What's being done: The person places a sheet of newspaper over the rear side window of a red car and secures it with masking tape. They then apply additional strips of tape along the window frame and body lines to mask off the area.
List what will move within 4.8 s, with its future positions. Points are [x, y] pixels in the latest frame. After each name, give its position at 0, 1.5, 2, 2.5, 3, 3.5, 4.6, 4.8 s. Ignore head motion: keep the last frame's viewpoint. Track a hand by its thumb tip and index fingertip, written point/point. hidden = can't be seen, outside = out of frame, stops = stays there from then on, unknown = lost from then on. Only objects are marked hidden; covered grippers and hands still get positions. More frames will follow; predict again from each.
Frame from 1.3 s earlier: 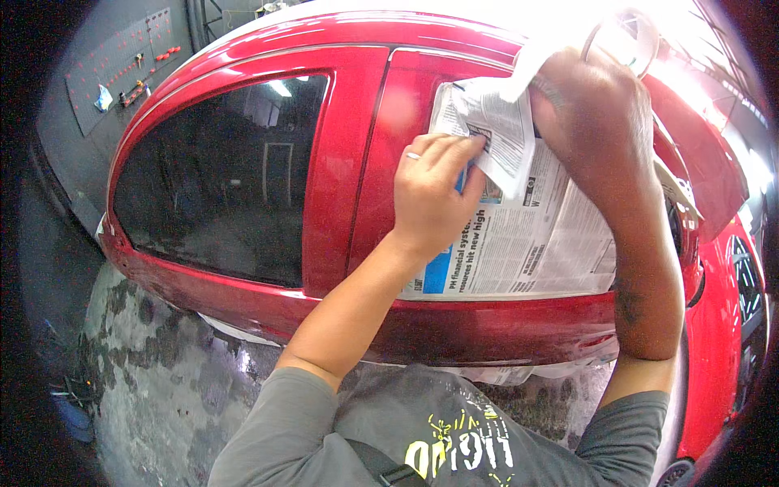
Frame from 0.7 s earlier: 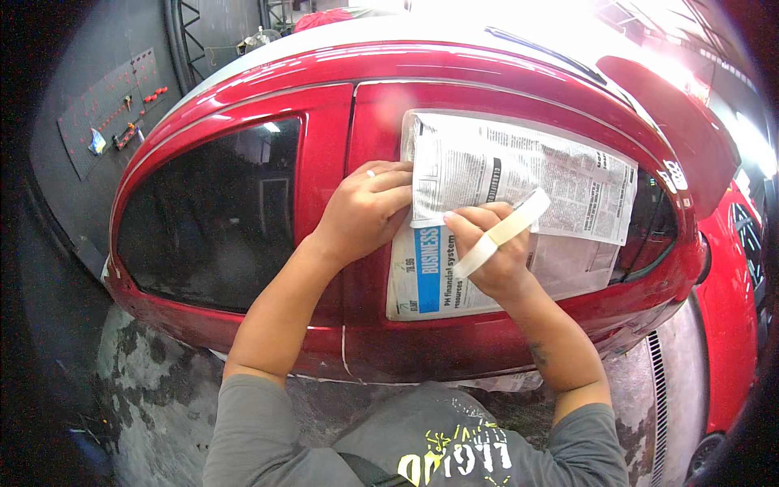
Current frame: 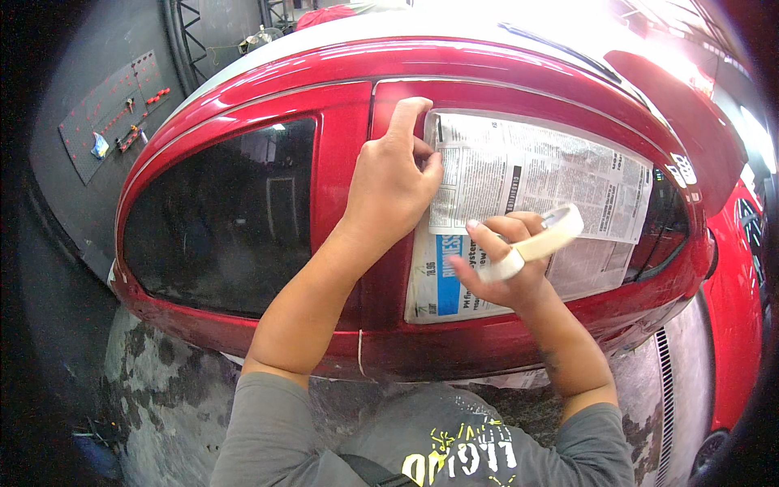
masking tape roll: [545, 235] [503, 253] [483, 241] [547, 247] [497, 303] [453, 266] [456, 279] [458, 270]
left hand: [435, 156]/[428, 104] [412, 158]/[480, 134] [404, 162]/[445, 147] [402, 242]/[440, 189] [408, 253]/[436, 213] [416, 252]/[443, 211] [426, 242]/[428, 221] [414, 231]/[414, 222]
right hand: [444, 263]/[461, 218] [435, 243]/[432, 227] [434, 223]/[435, 214] [495, 219]/[513, 195] [462, 299]/[467, 278] [439, 266]/[512, 225] [418, 283]/[478, 220] [440, 262]/[456, 261]

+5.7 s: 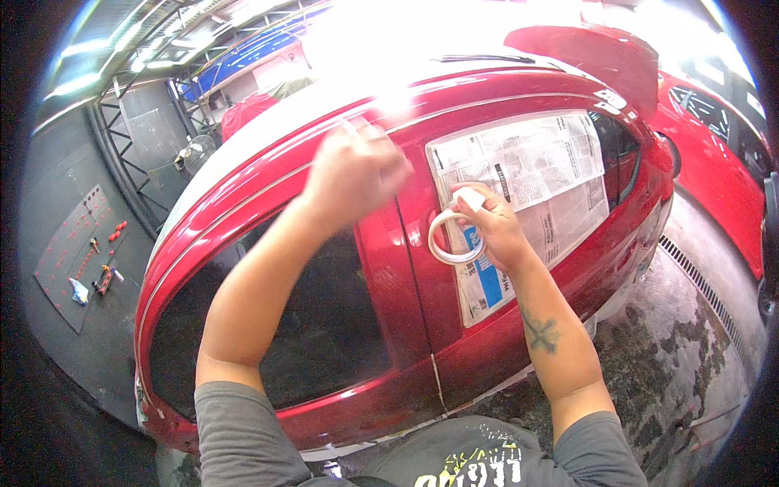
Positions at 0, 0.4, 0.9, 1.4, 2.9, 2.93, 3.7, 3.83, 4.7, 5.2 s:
masking tape roll: [455, 236] [449, 241] [451, 241] [449, 243] [448, 243] [448, 243] [449, 241] [447, 240] [448, 224] [450, 221]
left hand: [397, 174]/[391, 168] [410, 131]/[402, 120] [387, 125]/[389, 110] [408, 142]/[422, 116] [392, 168]/[374, 123] [394, 165]/[379, 123] [434, 203]/[446, 174] [447, 197]/[453, 172] [428, 150]/[425, 142] [424, 140]/[427, 121]
right hand: [459, 196]/[450, 189] [446, 204]/[438, 200] [445, 208]/[437, 205] [442, 211]/[435, 211] [444, 204]/[436, 209] [444, 204]/[436, 209] [443, 194]/[438, 206] [440, 193]/[438, 206] [441, 177]/[442, 197] [438, 178]/[447, 194]

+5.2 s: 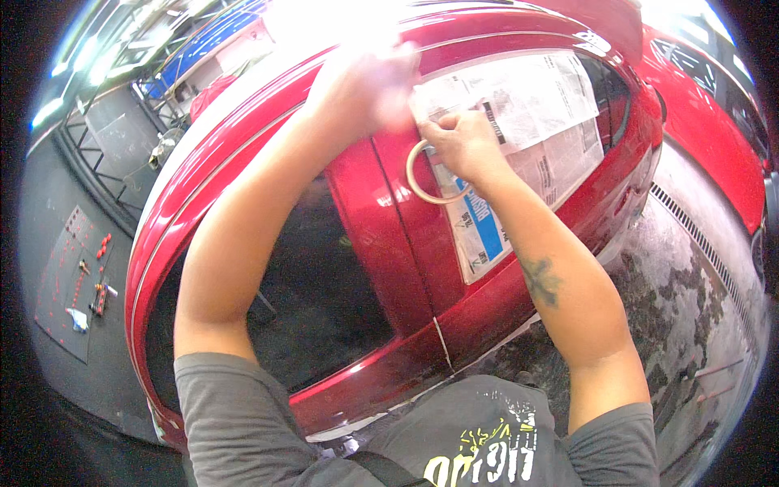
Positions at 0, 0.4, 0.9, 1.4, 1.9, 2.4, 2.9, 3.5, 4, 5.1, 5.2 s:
masking tape roll: [437, 170] [442, 169] [485, 206] [481, 217] [476, 228] [627, 154] [612, 143] [589, 172] [590, 116] hidden hidden
left hand: [399, 84]/[400, 63] [406, 139]/[417, 105] [404, 138]/[417, 103] [410, 151]/[419, 119] [424, 220]/[448, 181] [483, 180]/[479, 142] [541, 194]/[542, 150] [575, 179]/[564, 160] [445, 184]/[438, 189] [434, 187]/[424, 189] [433, 188]/[421, 190]
right hand: [419, 124]/[431, 142] [439, 143]/[443, 135] [464, 213]/[456, 188] [458, 213]/[450, 187] [447, 231]/[442, 220] [616, 152]/[629, 130] [620, 139]/[618, 109] [597, 199]/[594, 172] [576, 128]/[563, 127] [553, 137]/[526, 136] [553, 137]/[525, 135]

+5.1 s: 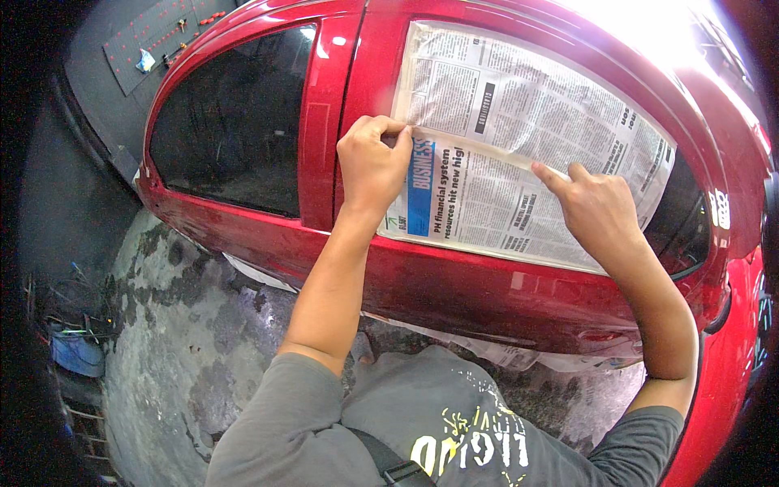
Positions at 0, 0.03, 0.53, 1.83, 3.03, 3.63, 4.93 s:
masking tape roll: hidden hidden [563, 181] [658, 246] [369, 317] [322, 324] [347, 275]
left hand: [406, 129]/[398, 126] [406, 131]/[396, 125] [455, 189]/[438, 129] [594, 263]/[623, 207] [341, 307]/[361, 295] [304, 305]/[312, 303] [379, 10]/[399, 5]
right hand: [568, 192]/[540, 164] [567, 191]/[539, 163] [561, 191]/[539, 165] [644, 254]/[648, 237] [352, 346]/[351, 315] [307, 344]/[307, 313] [344, 264]/[379, 254]

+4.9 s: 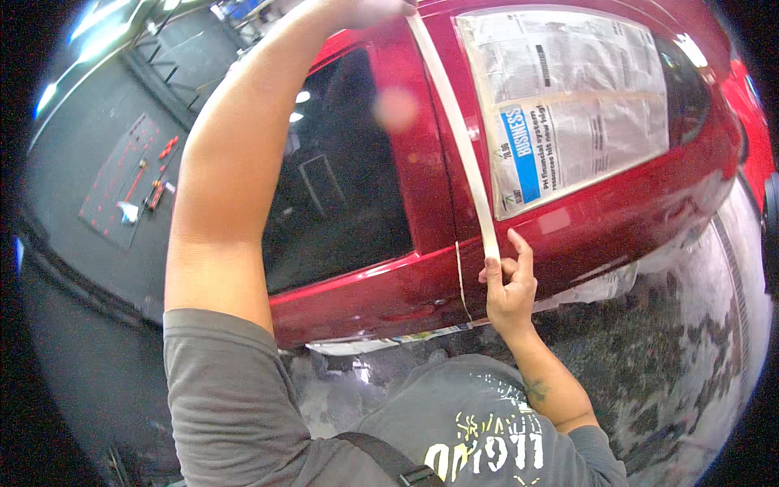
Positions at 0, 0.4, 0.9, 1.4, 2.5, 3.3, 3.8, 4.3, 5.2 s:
masking tape roll: [497, 270] [484, 280] [479, 272] [562, 319] [578, 215] [544, 248] [550, 281] [588, 257] [628, 273]
long masking tape strip: [460, 134] [457, 150] [461, 141] [553, 204] [548, 170] [543, 229] [524, 298] [538, 293] [532, 289]
left hand: [399, 22]/[408, 14] [412, 16]/[417, 11] [414, 8]/[407, 4] [469, 4]/[463, 2] [534, 101]/[512, 97] [590, 168]/[566, 157] [484, 327]/[473, 319] [487, 368]/[479, 363] [409, 290]/[397, 291]
right hand: [491, 262]/[512, 236] [486, 270]/[507, 256] [490, 260]/[506, 250] [581, 319]/[596, 318] [565, 243]/[555, 218] [542, 240]/[514, 258] [570, 289]/[555, 286] [603, 224]/[601, 223] [633, 277]/[633, 267]

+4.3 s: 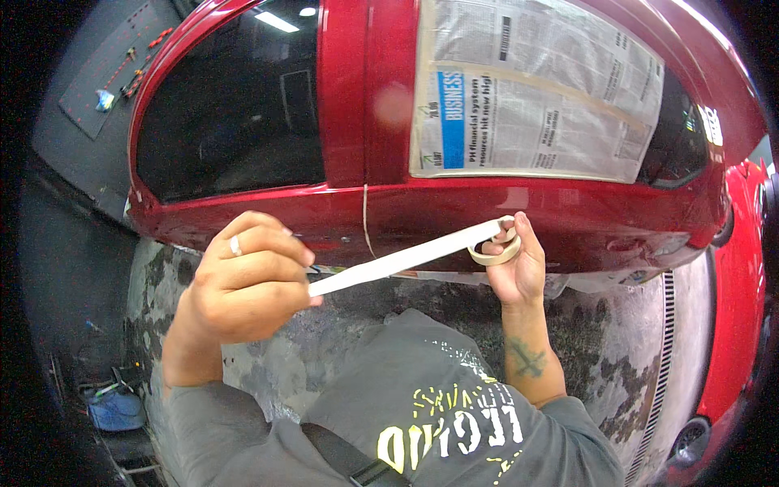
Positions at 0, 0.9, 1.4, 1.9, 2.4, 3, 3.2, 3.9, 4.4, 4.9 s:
masking tape roll: [494, 245] [537, 279] [577, 268] [585, 265] [485, 221] [391, 56] [371, 57] [388, 63] [411, 45] [371, 60]
long masking tape strip: [408, 257] [417, 253] [446, 259] [425, 261] [435, 246] [397, 154] [390, 152] [397, 150] [405, 155] [393, 155]
left hand: [314, 307]/[297, 296] [296, 215]/[286, 213] [318, 223]/[312, 223] [362, 242]/[361, 234] [386, 243]/[382, 241] [395, 201]/[386, 197] [391, 195]/[379, 194] [392, 202]/[388, 194] [381, 211]/[377, 209] [392, 201]/[381, 196]
right hand: [522, 219]/[520, 217] [541, 286]/[544, 276] [560, 289]/[569, 283] [543, 274]/[548, 259] [462, 258]/[456, 228] [408, 116]/[399, 121] [396, 110]/[386, 116] [409, 123]/[397, 122] [431, 100]/[421, 102] [413, 111]/[395, 111]

